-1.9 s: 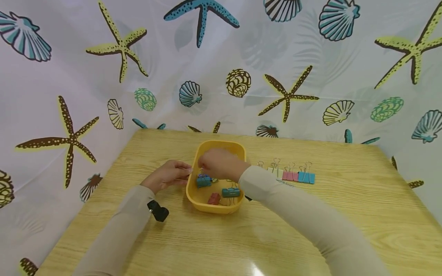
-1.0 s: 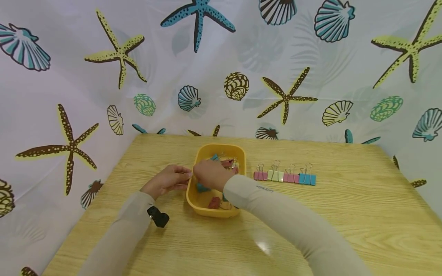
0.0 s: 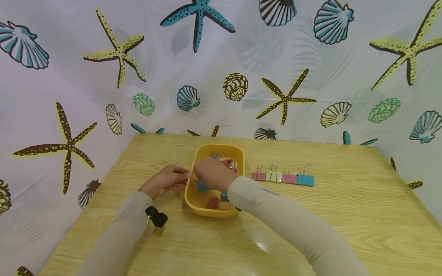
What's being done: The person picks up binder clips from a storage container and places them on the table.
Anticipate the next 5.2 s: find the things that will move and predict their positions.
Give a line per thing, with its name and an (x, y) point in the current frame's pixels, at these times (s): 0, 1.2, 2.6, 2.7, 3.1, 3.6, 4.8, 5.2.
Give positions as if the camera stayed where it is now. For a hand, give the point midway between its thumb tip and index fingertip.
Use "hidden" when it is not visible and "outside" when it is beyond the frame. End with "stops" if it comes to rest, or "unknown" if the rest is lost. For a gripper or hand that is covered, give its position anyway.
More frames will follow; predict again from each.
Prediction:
teal binder clip: (202, 186) (224, 180) (313, 182) (319, 183) (325, 184) (320, 184) stops
right hand: (204, 177) (226, 171) (312, 170) (317, 171) (320, 171) (316, 170) stops

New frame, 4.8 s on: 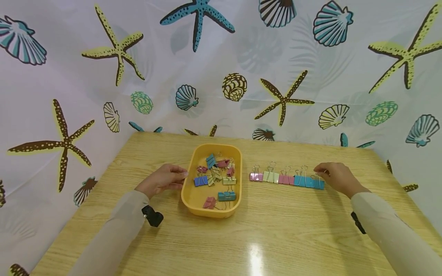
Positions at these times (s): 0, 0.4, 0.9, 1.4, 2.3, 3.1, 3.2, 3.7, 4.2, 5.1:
right hand: (312, 171) (313, 169) (289, 156) (240, 151) (201, 166) (198, 171) (199, 171) (201, 173) (206, 171) (205, 167)

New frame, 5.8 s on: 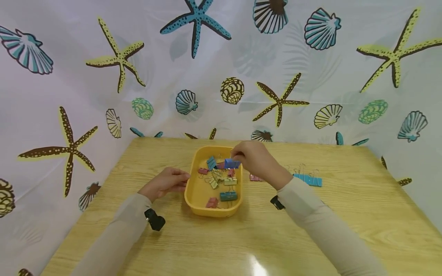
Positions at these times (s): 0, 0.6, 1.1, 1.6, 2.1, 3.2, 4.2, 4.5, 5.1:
dark blue binder clip: (232, 163) (287, 167) (326, 179) (330, 185) stops
right hand: (233, 157) (288, 163) (326, 174) (328, 177) (323, 173) (322, 168) (235, 181) (217, 193) (217, 200)

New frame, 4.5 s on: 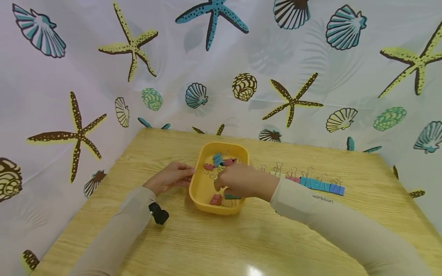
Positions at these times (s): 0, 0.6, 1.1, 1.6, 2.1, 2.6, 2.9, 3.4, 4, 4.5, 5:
pink binder clip: (216, 199) (216, 201) (216, 200) (212, 189) (226, 180) (269, 175) (306, 175) (357, 194) (358, 195) (356, 193) (355, 193)
right hand: (224, 191) (222, 198) (216, 195) (215, 181) (230, 171) (269, 166) (306, 166) (351, 181) (353, 182) (350, 180) (347, 178)

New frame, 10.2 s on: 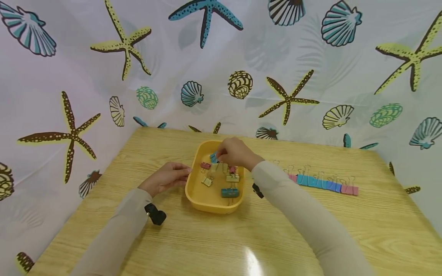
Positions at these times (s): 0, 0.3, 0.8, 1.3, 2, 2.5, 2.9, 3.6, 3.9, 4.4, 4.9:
pale yellow binder clip: (222, 167) (230, 161) (277, 157) (317, 168) (372, 191) (369, 192) stops
right hand: (219, 158) (234, 153) (280, 150) (319, 162) (367, 182) (365, 182) (359, 179) (356, 173) (343, 167) (275, 171) (233, 188)

